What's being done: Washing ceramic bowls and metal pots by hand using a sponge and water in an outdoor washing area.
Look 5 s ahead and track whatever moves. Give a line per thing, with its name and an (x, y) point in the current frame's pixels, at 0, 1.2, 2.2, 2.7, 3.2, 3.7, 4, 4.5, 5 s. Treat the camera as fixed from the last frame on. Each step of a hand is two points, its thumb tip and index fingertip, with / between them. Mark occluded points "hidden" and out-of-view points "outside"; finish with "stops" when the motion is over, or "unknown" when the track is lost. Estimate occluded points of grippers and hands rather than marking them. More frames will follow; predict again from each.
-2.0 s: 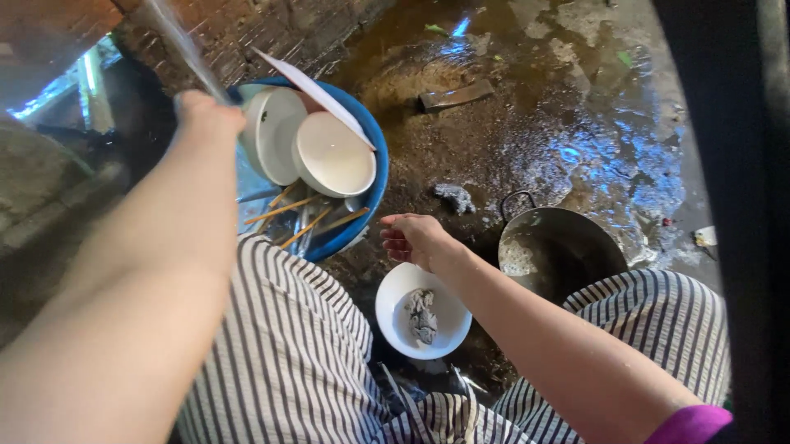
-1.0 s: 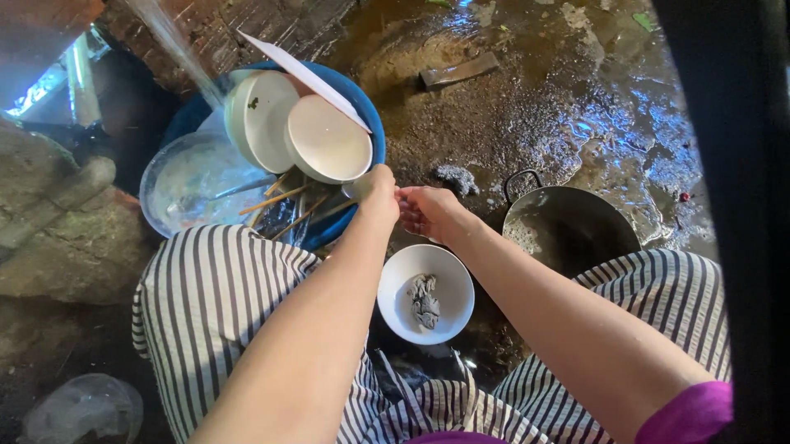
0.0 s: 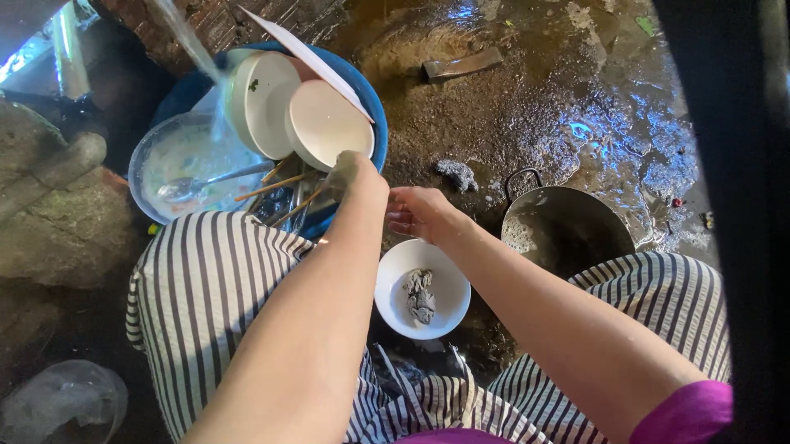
metal pestle: hidden hidden hidden hidden hidden (343, 174) (344, 161) (352, 77) (318, 109)
white ceramic bowl: (263, 104) (263, 104) (263, 104) (263, 104) (294, 100) (244, 154) (253, 163) (230, 151) (230, 151)
yellow-green dish sponge: (339, 176) (368, 195) (282, 162) (326, 175) (300, 155) (286, 209) (331, 203) (349, 160) (301, 107)
left hand: (343, 170)/(341, 188) (399, 189)/(407, 192) (318, 173)/(314, 178) (322, 158)/(297, 166) (327, 142)/(286, 123) (267, 173)/(288, 181) (306, 167)/(339, 176) (328, 107)/(359, 132) (326, 91)/(334, 94)
right hand: (389, 194)/(385, 197) (411, 196)/(400, 193) (364, 184)/(356, 176) (375, 205)/(394, 178) (375, 233)/(385, 233) (336, 180)/(373, 188) (324, 176)/(356, 163) (321, 83)/(358, 72) (294, 81)/(292, 104)

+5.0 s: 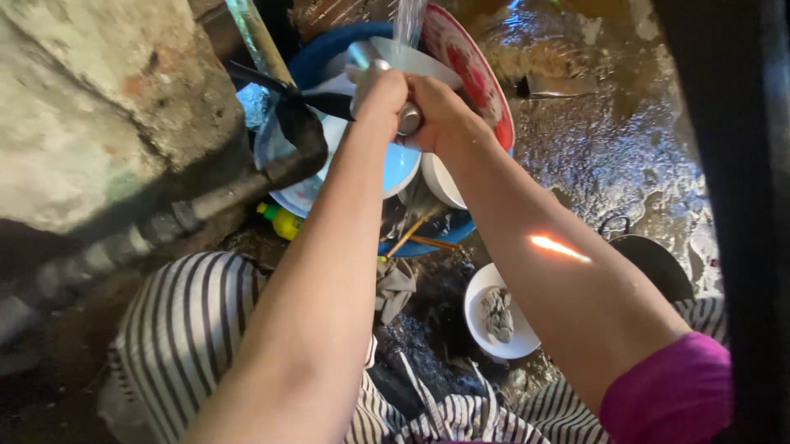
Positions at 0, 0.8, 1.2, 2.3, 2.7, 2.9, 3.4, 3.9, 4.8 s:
metal pestle: (389, 96) (409, 132) (396, 104) (411, 118) (410, 110) (429, 86) (438, 103) (403, 112) (350, 109)
yellow-green dish sponge: (360, 84) (395, 77) (379, 79) (382, 72) (348, 94) (372, 79) (368, 91) (342, 81) (307, 46)
left hand: (394, 75)/(397, 78) (419, 122)/(420, 127) (380, 91)/(378, 108) (398, 86)/(411, 99) (363, 60)/(384, 74) (386, 46)/(398, 56) (377, 52)/(400, 61) (382, 58)/(382, 75) (362, 57)/(342, 24)
right hand: (389, 67)/(375, 89) (368, 77)/(365, 83) (384, 76)/(382, 80) (357, 73)/(363, 81) (371, 64)/(379, 81) (399, 55)/(392, 65) (408, 68)/(413, 79) (378, 66)/(377, 79) (342, 123)/(343, 123)

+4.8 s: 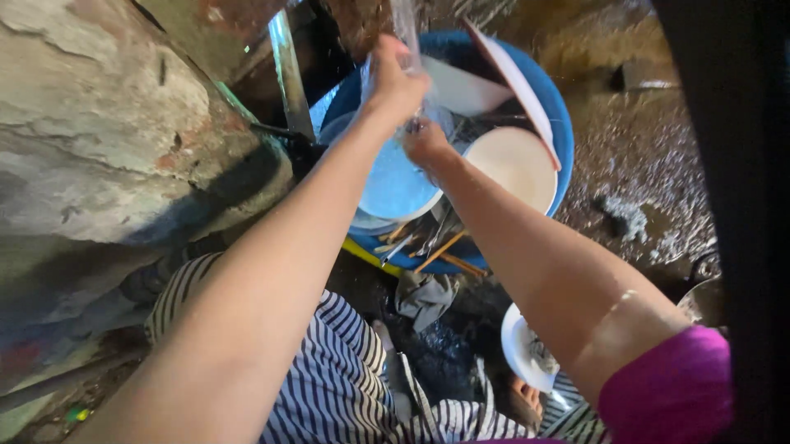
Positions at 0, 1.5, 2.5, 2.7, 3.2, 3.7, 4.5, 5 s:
metal pestle: (412, 126) (421, 119) (458, 81) (467, 94) (452, 90) (437, 99) (435, 102) (441, 89)
yellow-green dish sponge: (370, 74) hidden (374, 107) (373, 118) hidden hidden (386, 95) (400, 88)
left hand: (422, 81)/(403, 52) (442, 153)/(435, 152) (413, 78)/(401, 85) (416, 76)/(425, 86) (439, 67)/(412, 60) (414, 70)/(432, 92) (421, 59)/(436, 66) (422, 60)/(445, 66)
right hand: (404, 139)/(405, 138) (436, 29)/(436, 42) (435, 65)/(433, 64) (444, 78)/(435, 75) (454, 72)/(451, 37) (423, 73)/(416, 87) (417, 64)/(412, 70) (441, 47)/(421, 61)

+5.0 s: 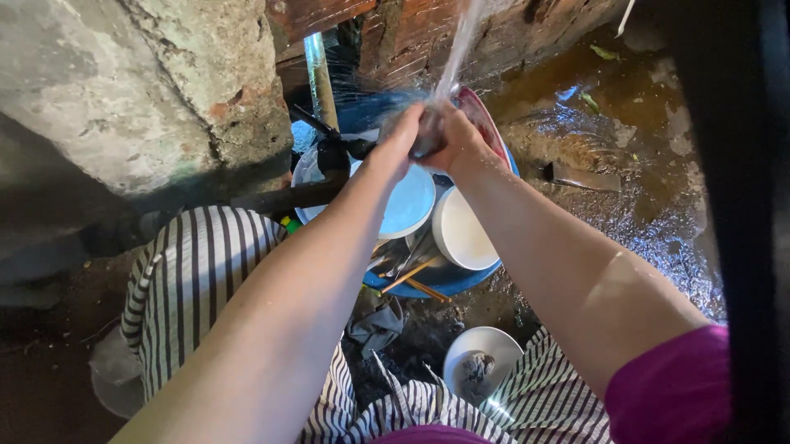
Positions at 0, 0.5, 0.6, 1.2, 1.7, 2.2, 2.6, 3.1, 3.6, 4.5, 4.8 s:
metal pestle: (428, 133) (433, 136) (431, 136) (430, 141) (421, 144) (426, 133) (440, 148) (429, 154) (411, 160) (418, 163) (415, 142)
left hand: (416, 105)/(434, 115) (431, 104)/(423, 110) (431, 103)/(414, 106) (428, 100)/(426, 109) (430, 92)/(427, 102) (438, 120)/(418, 121) (455, 135)/(443, 138) (454, 141)/(455, 143) (432, 173)/(427, 172) (433, 164)/(422, 165) (439, 141)/(432, 150)
right hand: (436, 98)/(417, 105) (429, 105)/(410, 104) (428, 102)/(415, 102) (423, 104)/(412, 99) (422, 106)/(410, 106) (424, 103)/(421, 103) (430, 102)/(423, 104) (447, 91)/(441, 98) (424, 88)/(419, 94) (433, 103)/(427, 103) (430, 116)/(422, 119)

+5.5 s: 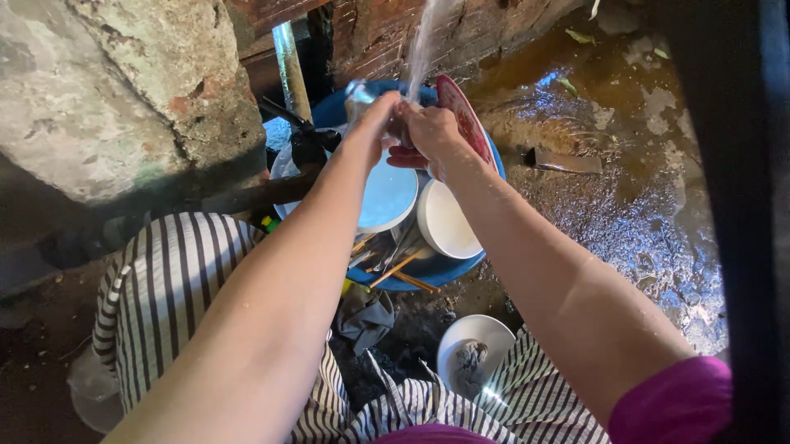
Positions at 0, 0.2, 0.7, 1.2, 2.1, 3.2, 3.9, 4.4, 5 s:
metal pestle: (383, 113) (379, 114) (403, 110) (405, 129) (404, 146) (403, 145) (413, 145) (406, 146) (416, 156)
yellow-green dish sponge: hidden hidden (370, 114) (405, 85) hidden (383, 112) (393, 106) (402, 102) (365, 116)
left hand: (397, 94)/(402, 106) (391, 92)/(396, 100) (401, 134)/(390, 114) (423, 107)/(424, 109) (426, 109)/(426, 124) (419, 112)/(403, 119) (437, 102)/(439, 122) (416, 119)/(383, 92) (397, 99)/(400, 116)
right hand: (401, 100)/(396, 120) (396, 104)/(400, 118) (411, 89)/(421, 98) (433, 72)/(422, 82) (424, 95)/(410, 102) (421, 93)/(407, 101) (439, 92)/(422, 105) (411, 105)/(397, 114) (402, 114)/(412, 128)

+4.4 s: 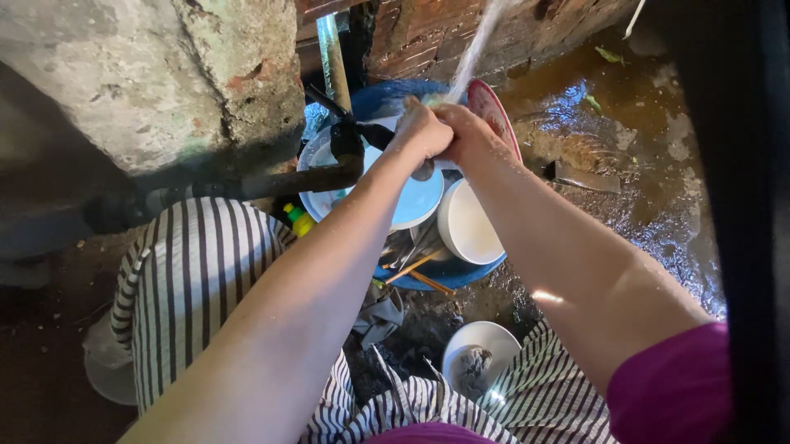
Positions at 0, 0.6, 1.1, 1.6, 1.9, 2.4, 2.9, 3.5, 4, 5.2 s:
metal pestle: (428, 148) (438, 159) (433, 161) (435, 153) (426, 156) (436, 156) (419, 153) (421, 137) (423, 146) (446, 153)
yellow-green dish sponge: (428, 102) (390, 114) hidden hidden hidden hidden hidden hidden hidden (413, 80)
left hand: (441, 122)/(410, 91) (424, 99)/(425, 117) (449, 119)/(440, 89) (448, 109)/(423, 91) (451, 99)/(449, 107) (449, 94)/(448, 114) (453, 121)/(451, 141) (446, 123)/(446, 129) (437, 131)/(434, 135) (461, 86)/(450, 84)
right hand: (438, 107)/(423, 115) (428, 115)/(438, 130) (436, 119)/(421, 126) (431, 116)/(425, 129) (435, 105)/(423, 114) (438, 95)/(421, 110) (444, 97)/(427, 109) (436, 102)/(423, 104) (421, 116)/(411, 118) (434, 137)/(436, 144)

